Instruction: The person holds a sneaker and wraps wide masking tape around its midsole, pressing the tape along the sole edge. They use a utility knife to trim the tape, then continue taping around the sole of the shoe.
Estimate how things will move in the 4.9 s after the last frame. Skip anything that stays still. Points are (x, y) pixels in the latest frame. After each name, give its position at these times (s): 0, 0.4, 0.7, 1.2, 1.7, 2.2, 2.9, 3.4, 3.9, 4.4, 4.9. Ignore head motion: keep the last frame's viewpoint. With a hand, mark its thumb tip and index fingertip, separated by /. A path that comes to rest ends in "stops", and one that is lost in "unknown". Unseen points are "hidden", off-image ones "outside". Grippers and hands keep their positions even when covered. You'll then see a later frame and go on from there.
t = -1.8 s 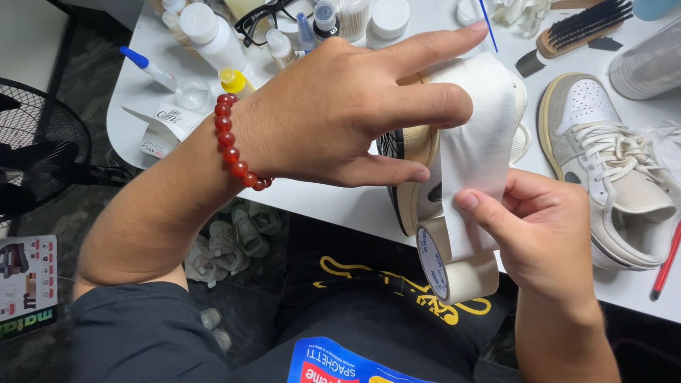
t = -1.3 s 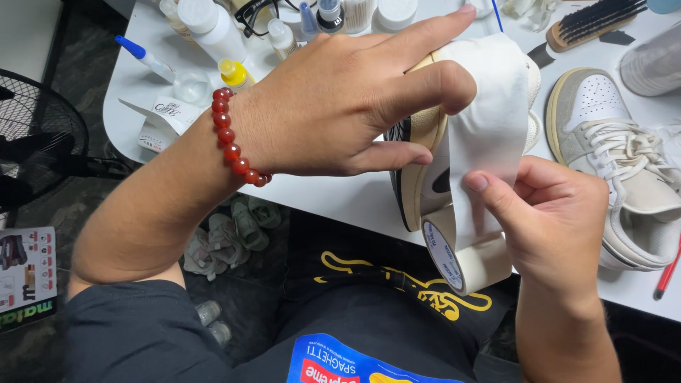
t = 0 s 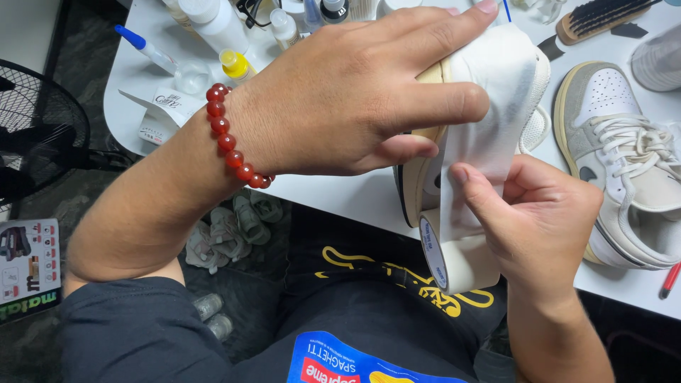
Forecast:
white and grey sneaker with black swoosh: (460, 130) (457, 130) (457, 127) (457, 127) (461, 135) (454, 123) (450, 122) (446, 125) (444, 111) (472, 95) (489, 104)
wide masking tape roll: (461, 253) (458, 252) (457, 251) (457, 249) (458, 250) (448, 254) (450, 254) (461, 249) (473, 226) (507, 215) (469, 233)
red utility knife: (671, 274) (671, 274) (671, 274) (671, 274) (671, 274) (671, 274) (671, 274) (671, 274) (671, 274) (671, 274) (618, 229)
left hand: (416, 154)/(451, 111) (419, 134)/(449, 101) (405, 131)/(439, 95) (405, 122)/(446, 96) (407, 137)/(438, 117) (416, 127)/(445, 94) (452, 97)/(463, 17) (458, 97)/(468, 15) (463, 75)/outside (484, 77)/outside (479, 131)/(506, 34)
right hand: (463, 171)/(470, 168) (462, 167)/(467, 161) (463, 164)/(467, 161) (467, 170)/(468, 176) (461, 163)/(466, 174) (466, 176)/(462, 173) (450, 165)/(456, 174) (462, 167)/(454, 163) (481, 171)/(477, 151) (678, 296)/outside outside/(677, 306)

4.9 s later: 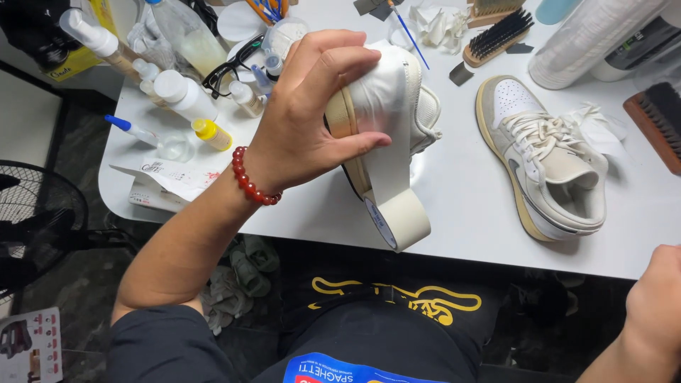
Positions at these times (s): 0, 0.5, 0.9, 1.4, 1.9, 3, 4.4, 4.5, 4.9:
white and grey sneaker with black swoosh: (383, 115) (387, 107) (381, 107) (382, 102) (381, 106) (363, 115) (362, 128) stops
wide masking tape roll: (398, 220) (386, 223) (380, 222) (385, 216) (385, 220) (385, 214) (394, 211) stops
red utility knife: (534, 191) (439, 150) (425, 127) (433, 122) (476, 109) (490, 91) (483, 140) (472, 149) (451, 128)
left hand: (388, 137)/(372, 63) (390, 141)/(367, 70) (386, 151)/(367, 67) (383, 155)/(370, 68) (380, 156)/(362, 70) (376, 97)/(337, 61) (361, 99)/(350, 64) (361, 95)/(350, 67) (362, 101)/(351, 69)
right hand: (658, 254)/(646, 260) (455, 162)/(468, 142) (450, 136)/(452, 110) (457, 130)/(457, 106) (500, 119)/(503, 93) (405, 125)/(414, 113) (451, 137)/(468, 112) (450, 149)/(486, 127) (448, 142)/(482, 127)

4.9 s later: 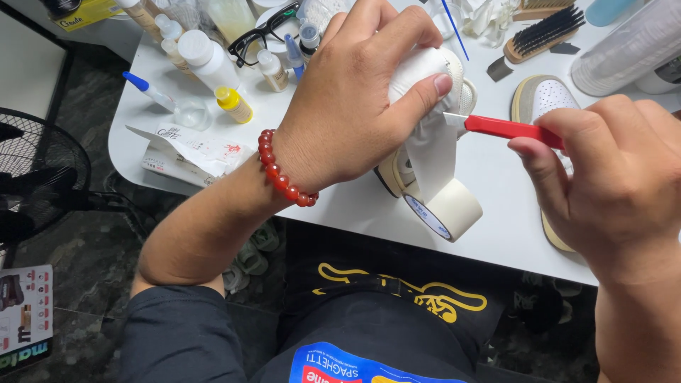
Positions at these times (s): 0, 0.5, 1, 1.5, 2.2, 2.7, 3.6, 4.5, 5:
white and grey sneaker with black swoosh: (426, 117) (427, 118) (427, 119) (425, 120) (427, 120) (428, 121) (418, 114) (387, 104) (387, 105)
wide masking tape roll: (443, 210) (444, 210) (444, 211) (437, 213) (435, 214) (436, 215) (438, 211) (454, 236) (458, 238)
red utility knife: (509, 129) (512, 124) (515, 121) (471, 156) (468, 147) (485, 141) (507, 170) (558, 195) (565, 194)
left hand: (432, 86)/(426, 50) (439, 87)/(424, 52) (441, 92)/(433, 52) (439, 86)/(428, 45) (440, 93)/(431, 54) (440, 95)/(431, 59) (426, 73)/(412, 38) (378, 26)/(380, 9) (371, 39)/(370, 35)
right hand: (509, 142)/(549, 132) (517, 137)/(554, 133) (524, 135)/(559, 130) (475, 165)/(509, 147) (477, 162)/(509, 138) (498, 158)/(529, 131) (446, 181)/(491, 190) (473, 210)/(514, 224) (484, 206)/(520, 222)

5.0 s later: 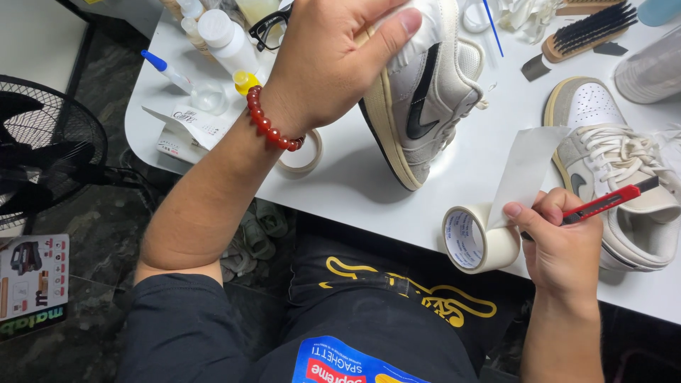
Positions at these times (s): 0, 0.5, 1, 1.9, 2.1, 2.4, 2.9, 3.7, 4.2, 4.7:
white and grey sneaker with black swoosh: (424, 94) (425, 93) (423, 101) (410, 98) (409, 96) (415, 91) (421, 99) (443, 136) (448, 147) (425, 126)
red utility knife: (603, 202) (601, 206) (592, 208) (575, 193) (576, 191) (577, 194) (574, 196) (564, 198) stops
left hand: (414, 20)/(412, 17) (400, 54)/(394, 32) (414, 42)/(413, 39) (397, 47)/(400, 32) (389, 40)/(352, 52) (371, 59)/(395, 23) (371, 61)/(397, 5) (426, 137)/(436, 53) (450, 126)/(461, 48) (458, 34)/(409, 47)
right hand: (511, 208)/(549, 228) (510, 212)/(548, 228) (508, 213)/(544, 233) (513, 200)/(539, 219) (514, 199)/(538, 217) (514, 200)/(538, 220) (511, 202)/(533, 220) (506, 199)/(528, 215) stops

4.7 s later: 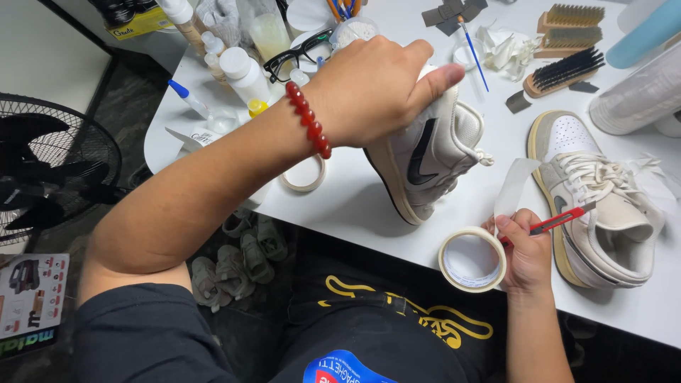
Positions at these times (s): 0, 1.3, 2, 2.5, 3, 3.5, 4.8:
white and grey sneaker with black swoosh: (426, 149) (459, 167) (423, 223) (424, 200) (424, 200) (424, 200) (362, 234)
wide masking tape roll: (472, 259) (482, 293) (473, 265) (497, 254) (489, 286) (484, 268) (477, 276)
red utility knife: (553, 221) (615, 307) (601, 265) (628, 260) (619, 303) (640, 321) (615, 250)
left hand: (455, 72)/(412, 80) (461, 127)/(459, 76) (422, 157)/(433, 145) (390, 153)/(397, 128) (363, 266)/(360, 241) (388, 307)/(368, 286) (323, 198)/(385, 156)
right hand: (501, 220)/(520, 237) (524, 273)/(535, 267) (513, 255)/(519, 249) (547, 242)/(564, 237) (542, 272)/(562, 272) (537, 261)/(556, 269) (514, 245)/(506, 250)

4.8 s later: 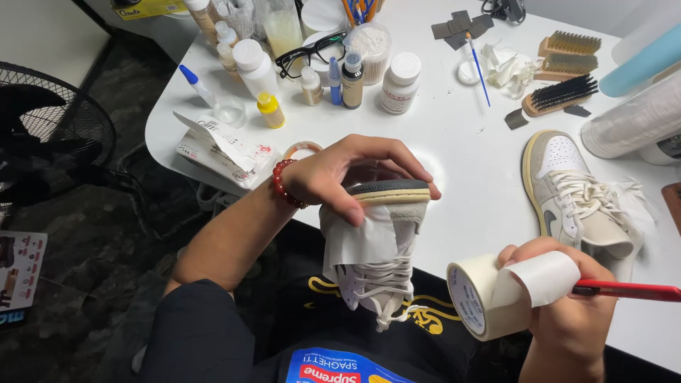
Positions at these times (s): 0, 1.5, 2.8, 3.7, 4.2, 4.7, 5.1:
white and grey sneaker with black swoosh: (378, 247) (371, 244) (373, 251) (375, 252) (377, 252) (375, 257) (374, 260)
wide masking tape roll: (488, 297) (474, 259) (463, 268) (463, 273) (466, 272) (453, 218) (451, 223)
red utility knife: (628, 289) (492, 170) (488, 196) (499, 216) (511, 230) (493, 163) (482, 152)
left hand: (358, 226)/(418, 180) (397, 204)/(407, 166) (400, 192)/(390, 193) (408, 200)/(399, 201) (409, 210)/(400, 212) (408, 206)/(399, 214) (404, 207)/(397, 215)
right hand: (528, 271)/(519, 274) (439, 213)/(489, 214) (425, 221)/(466, 228) (435, 229)/(475, 237) (439, 235)/(480, 243) (475, 167)/(476, 184) (482, 166)/(486, 154)

